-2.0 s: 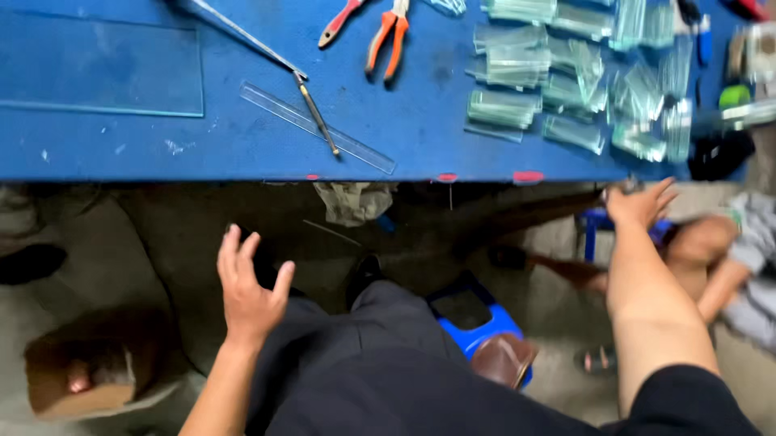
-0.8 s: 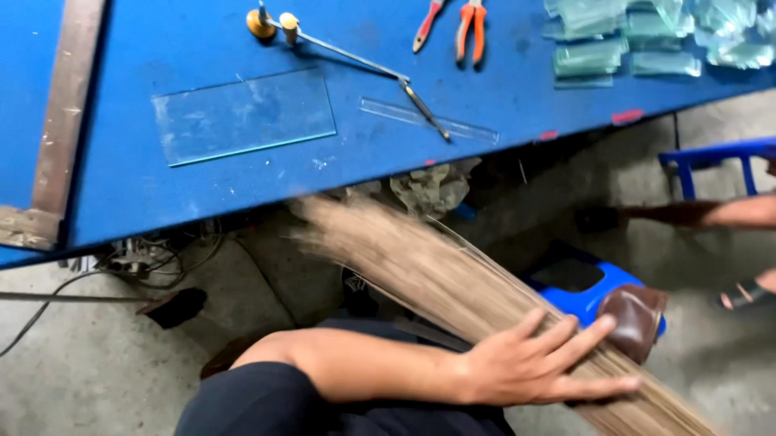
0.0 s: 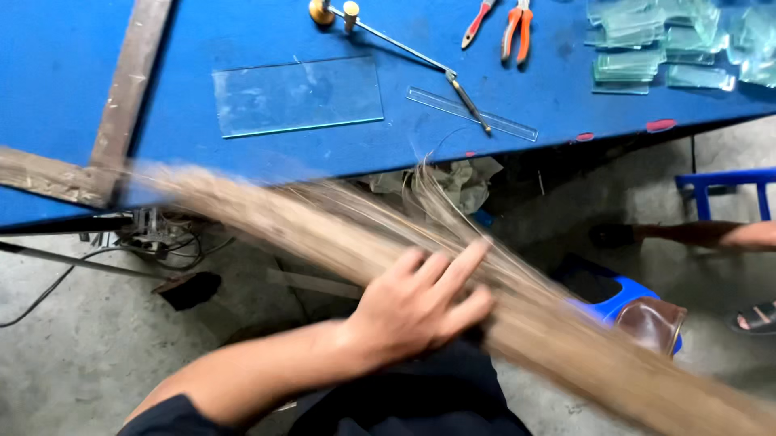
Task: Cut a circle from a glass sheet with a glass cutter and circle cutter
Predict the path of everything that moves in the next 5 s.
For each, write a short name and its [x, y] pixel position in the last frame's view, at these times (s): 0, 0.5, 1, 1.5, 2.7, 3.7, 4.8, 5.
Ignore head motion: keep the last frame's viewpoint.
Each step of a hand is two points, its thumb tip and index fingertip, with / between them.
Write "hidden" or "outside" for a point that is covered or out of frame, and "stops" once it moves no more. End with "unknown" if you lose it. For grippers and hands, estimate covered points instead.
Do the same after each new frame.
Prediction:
straw stick broom: [497, 309] [465, 232] [503, 212] [430, 225] [440, 189] [702, 138] [694, 104] [694, 104]
left hand: [471, 285]/[470, 295] [513, 276]/[506, 284] [485, 244]/[529, 208] [477, 251]/[474, 188] [427, 209]/[435, 180] [595, 228]/[559, 212] [512, 164]/[498, 150] [424, 173]/[414, 157]

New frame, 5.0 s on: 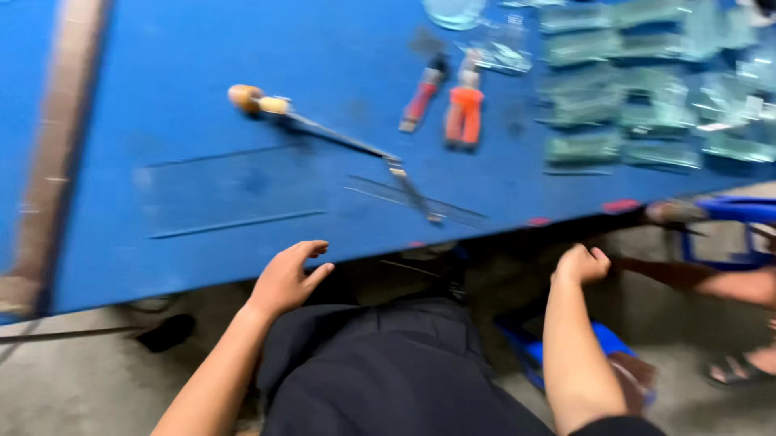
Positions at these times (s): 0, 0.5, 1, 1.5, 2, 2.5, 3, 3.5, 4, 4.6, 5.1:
rectangular glass sheet: [233, 191] [233, 191] [249, 152] [259, 159] [270, 164] stops
pen-style glass cutter: [415, 194] [415, 194] [415, 194] [415, 194] [415, 194] [420, 186] [486, 198] stops
clear plastic ruler: [416, 201] [416, 201] [416, 201] [416, 201] [416, 201] [416, 201] [413, 193] [384, 205] [353, 204] [348, 200] [346, 198]
left hand: [330, 267]/[327, 246] [226, 171]/[202, 141] [191, 159]/[153, 136] [181, 168]/[172, 146] [207, 153]/[213, 147] [157, 148]/[136, 131] [171, 178]/[164, 163] [275, 204]/[272, 188] [290, 222]/[282, 199] [296, 207]/[286, 196] [295, 207]/[285, 195]
right hand: [581, 247]/[593, 251] [335, 184]/[347, 150] [321, 170]/[341, 142] [327, 178]/[345, 151] [277, 163]/[282, 157] [417, 194]/[423, 187] [419, 204]/[427, 189] [379, 197]/[371, 184] [353, 210]/[349, 194] [350, 207]/[354, 188] [348, 206]/[352, 186]

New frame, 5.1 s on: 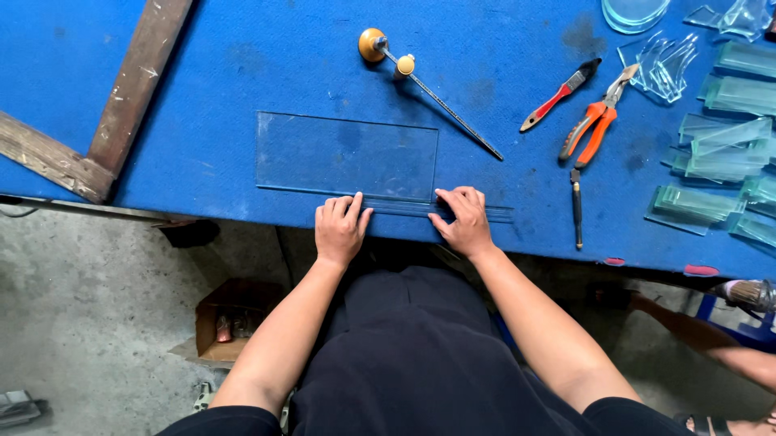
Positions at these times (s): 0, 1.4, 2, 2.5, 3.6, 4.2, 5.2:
pen-style glass cutter: [576, 210] [576, 210] [594, 194] [578, 212] stops
clear plastic ruler: [434, 210] [498, 219] [504, 196] stops
large wooden L-square: [136, 82] [136, 82] [136, 82] [136, 82] [136, 82] [154, 76] [431, 144]
left hand: [371, 209]/[360, 195] [358, 209]/[360, 196] [345, 217]/[357, 195] [359, 210]/[368, 208] [226, 137]/[228, 125] [146, 155]/[120, 123] [431, 214]/[401, 188]
right hand: [429, 212]/[437, 192] [478, 209]/[486, 193] [595, 192]/[598, 188] [342, 181]/[338, 171] [319, 219]/[349, 189] [321, 224]/[345, 192] [399, 259]/[405, 233]

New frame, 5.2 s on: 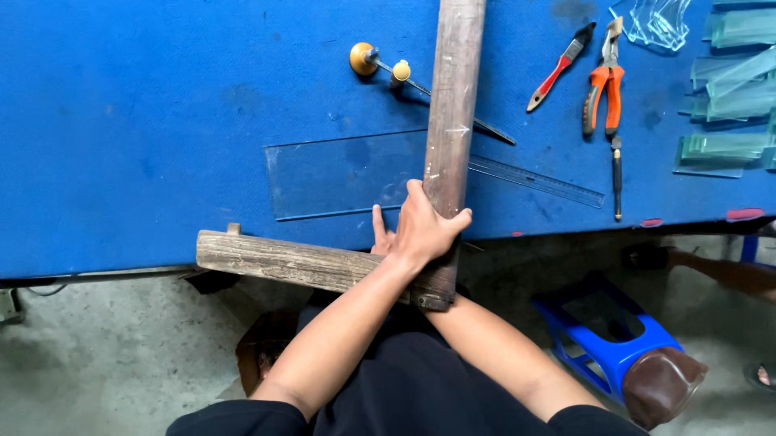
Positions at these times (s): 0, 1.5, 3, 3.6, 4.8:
large wooden L-square: [449, 145] [449, 127] [384, 114] [385, 114] [388, 120]
circle cutter with yellow knobs and metal rod: [422, 90] [423, 88] [215, 120] stops
left hand: [466, 215]/[428, 195] [364, 82]/[374, 51] [291, 250]/[266, 193] [281, 264]/[276, 216] [285, 229]/[265, 203]
right hand: [434, 264]/[434, 238] [451, 192]/[461, 180] [393, 195]/[410, 170] [367, 242]/[389, 198] [446, 190]/[451, 170]

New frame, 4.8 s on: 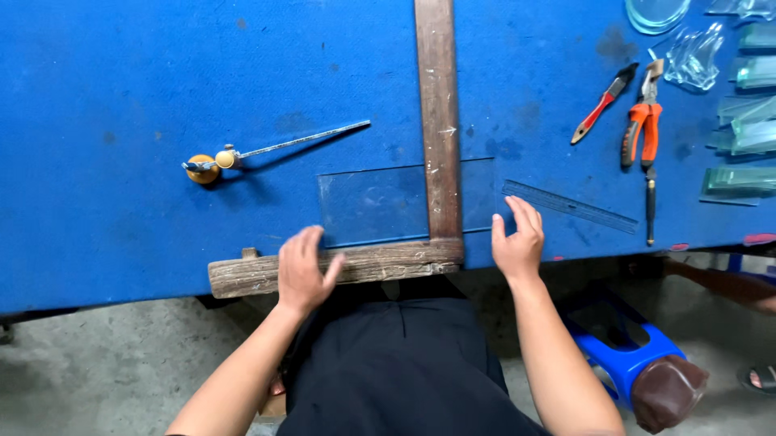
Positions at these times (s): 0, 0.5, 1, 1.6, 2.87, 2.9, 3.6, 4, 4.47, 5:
pen-style glass cutter: [650, 207] [650, 207] [650, 207] [650, 207] [650, 207] [650, 207] [658, 199] [514, 199] [439, 211] [427, 201]
red-handled paintbrush: [605, 102] [605, 102] [605, 102] [598, 104] [496, 150] [512, 138] [529, 119] stops
left hand: [343, 256]/[322, 230] [340, 236]/[320, 205] [337, 228]/[313, 204] [386, 224]/[383, 190] [394, 256]/[382, 190] [394, 256]/[382, 190] [395, 254]/[382, 186] [400, 248]/[390, 191] [408, 220]/[412, 176] [405, 221]/[414, 175]
right hand: [498, 217]/[506, 198] [486, 213]/[501, 201] [543, 193]/[545, 190] [586, 123]/[581, 111] [497, 152]/[492, 157] [514, 134]/[510, 141] [657, 196]/[661, 190] [494, 227]/[494, 189] [426, 192]/[431, 186] [419, 183]/[423, 179]

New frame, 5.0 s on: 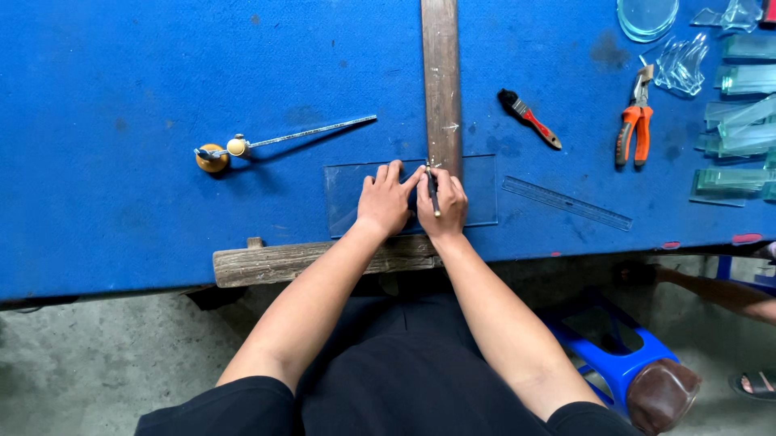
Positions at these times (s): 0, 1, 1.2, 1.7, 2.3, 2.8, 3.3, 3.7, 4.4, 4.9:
pen-style glass cutter: [433, 193] [440, 181] [440, 184] [441, 187] [441, 182] [443, 216] [446, 241] [494, 233] [620, 193] [620, 193]
large wooden L-square: [444, 144] [444, 144] [444, 144] [444, 144] [444, 144] [444, 144] [444, 144] [444, 144] [428, 136] [231, 137]
left hand: [410, 214]/[420, 170] [432, 246]/[402, 185] [428, 249]/[403, 184] [428, 248]/[406, 184] [426, 249]/[404, 184] [427, 248]/[405, 185] [427, 250]/[404, 187] [428, 252]/[405, 186] [382, 285]/[401, 241] [132, 247]/[166, 216]
right hand: [426, 176]/[429, 172] [430, 169]/[430, 167] [429, 170]/[430, 168] [430, 172]/[431, 169] [430, 170]/[430, 171] [432, 203]/[432, 201] [433, 229]/[433, 229] [464, 225]/[464, 222] [589, 179]/[588, 178] [550, 208]/[553, 196]

